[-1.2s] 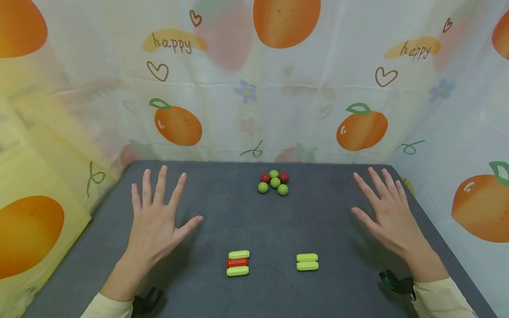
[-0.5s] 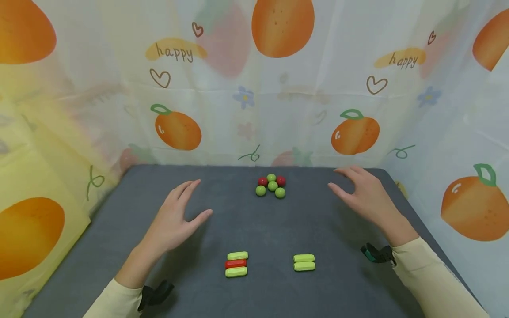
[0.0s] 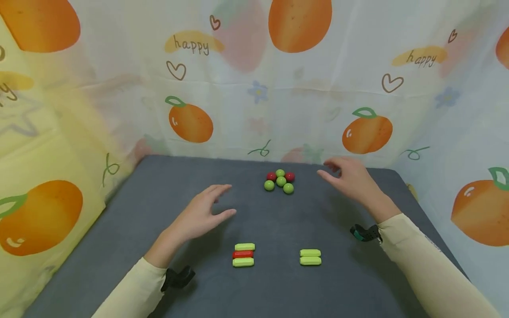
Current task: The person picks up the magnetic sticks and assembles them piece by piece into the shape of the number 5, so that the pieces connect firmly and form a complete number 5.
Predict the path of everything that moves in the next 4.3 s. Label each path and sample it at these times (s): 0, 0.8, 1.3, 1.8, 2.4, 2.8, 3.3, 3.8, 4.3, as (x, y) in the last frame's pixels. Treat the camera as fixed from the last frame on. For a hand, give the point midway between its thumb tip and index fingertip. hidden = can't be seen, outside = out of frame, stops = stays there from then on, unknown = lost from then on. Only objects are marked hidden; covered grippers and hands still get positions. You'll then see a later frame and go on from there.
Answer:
lime green magnetic stick: (245, 246) (245, 246) (246, 247) (247, 246) (254, 221) (265, 202) (273, 200) (275, 199) (275, 196)
green magnetic ball: (289, 188) (289, 188) (288, 189) (293, 188) (291, 193) (289, 200) stops
left hand: (230, 199) (239, 228) (239, 242) (238, 246) (247, 222) (258, 202) (266, 200) (269, 199) (266, 181)
right hand: (316, 171) (293, 177) (282, 186) (284, 187) (283, 192) (282, 199) stops

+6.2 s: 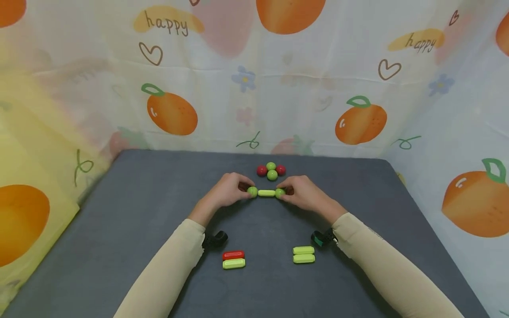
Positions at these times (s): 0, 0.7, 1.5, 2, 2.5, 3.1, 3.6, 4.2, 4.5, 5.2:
lime green magnetic stick: (303, 250) (303, 250) (302, 250) (301, 236) (298, 234) (264, 205) (254, 200) (252, 203) stops
right hand: (272, 193) (276, 189) (295, 245) (292, 230) (288, 233) (257, 206) (248, 203) stops

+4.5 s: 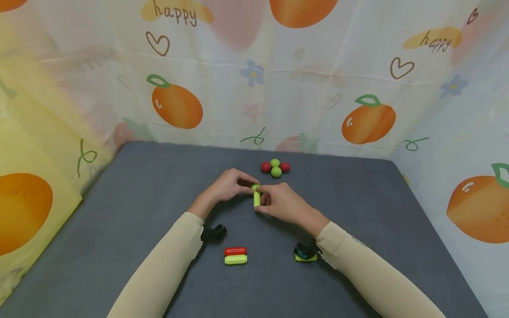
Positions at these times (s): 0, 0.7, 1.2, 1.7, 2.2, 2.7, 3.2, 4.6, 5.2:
green magnetic ball: (276, 172) (276, 172) (276, 172) (276, 172) (276, 172) (276, 172) (277, 176) (274, 186) (269, 201)
right hand: (250, 200) (251, 202) (267, 187) (269, 191) (275, 174) (272, 173) (271, 175) (268, 188) (264, 203)

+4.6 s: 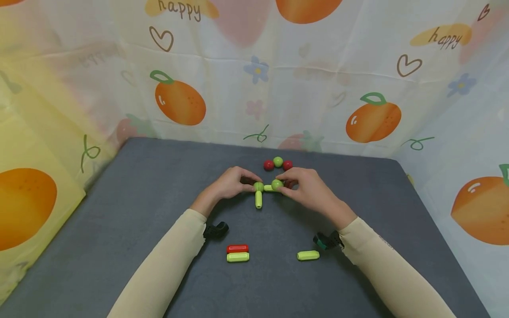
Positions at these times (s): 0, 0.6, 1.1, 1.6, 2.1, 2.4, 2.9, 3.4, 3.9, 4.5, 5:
green magnetic ball: (277, 185) (272, 199) (263, 208) (260, 216) stops
lime green magnetic stick: (309, 255) (309, 255) (309, 255) (309, 255) (309, 255) (309, 255) (309, 255) (309, 255) (309, 255) (304, 246) (296, 209)
left hand: (255, 186) (255, 186) (255, 185) (255, 185) (255, 186) (255, 186) (255, 186) (250, 183) (254, 211) (257, 215) (257, 215)
right hand: (271, 186) (267, 202) (258, 209) (254, 217) (255, 215) (255, 215) (255, 215) (282, 204) (300, 242) (294, 247) (287, 212)

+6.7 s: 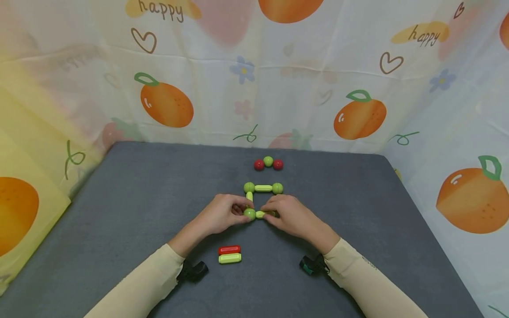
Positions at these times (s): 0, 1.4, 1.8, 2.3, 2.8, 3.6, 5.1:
green magnetic ball: (268, 162) (267, 161) (268, 155) (283, 165) (291, 185) (281, 210) (280, 210)
left hand: (248, 214) (247, 215) (248, 215) (248, 214) (248, 214) (248, 211) (227, 250)
right hand: (257, 215) (261, 160) (262, 156) (276, 167) (284, 187) (274, 211) (274, 209)

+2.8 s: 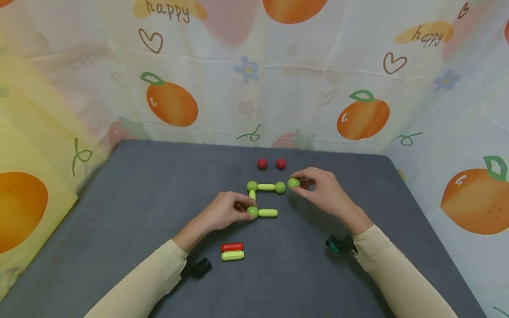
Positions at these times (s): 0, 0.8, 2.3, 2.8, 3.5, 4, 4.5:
green magnetic ball: (293, 184) (284, 209) stops
red magnetic stick: (232, 247) (232, 247) (233, 249) (243, 243) (278, 225) (284, 224) (285, 224)
left hand: (251, 212) (250, 210) (230, 247) (242, 243) (276, 224) (282, 223) (282, 223)
right hand: (287, 186) (276, 210) (277, 208) stops

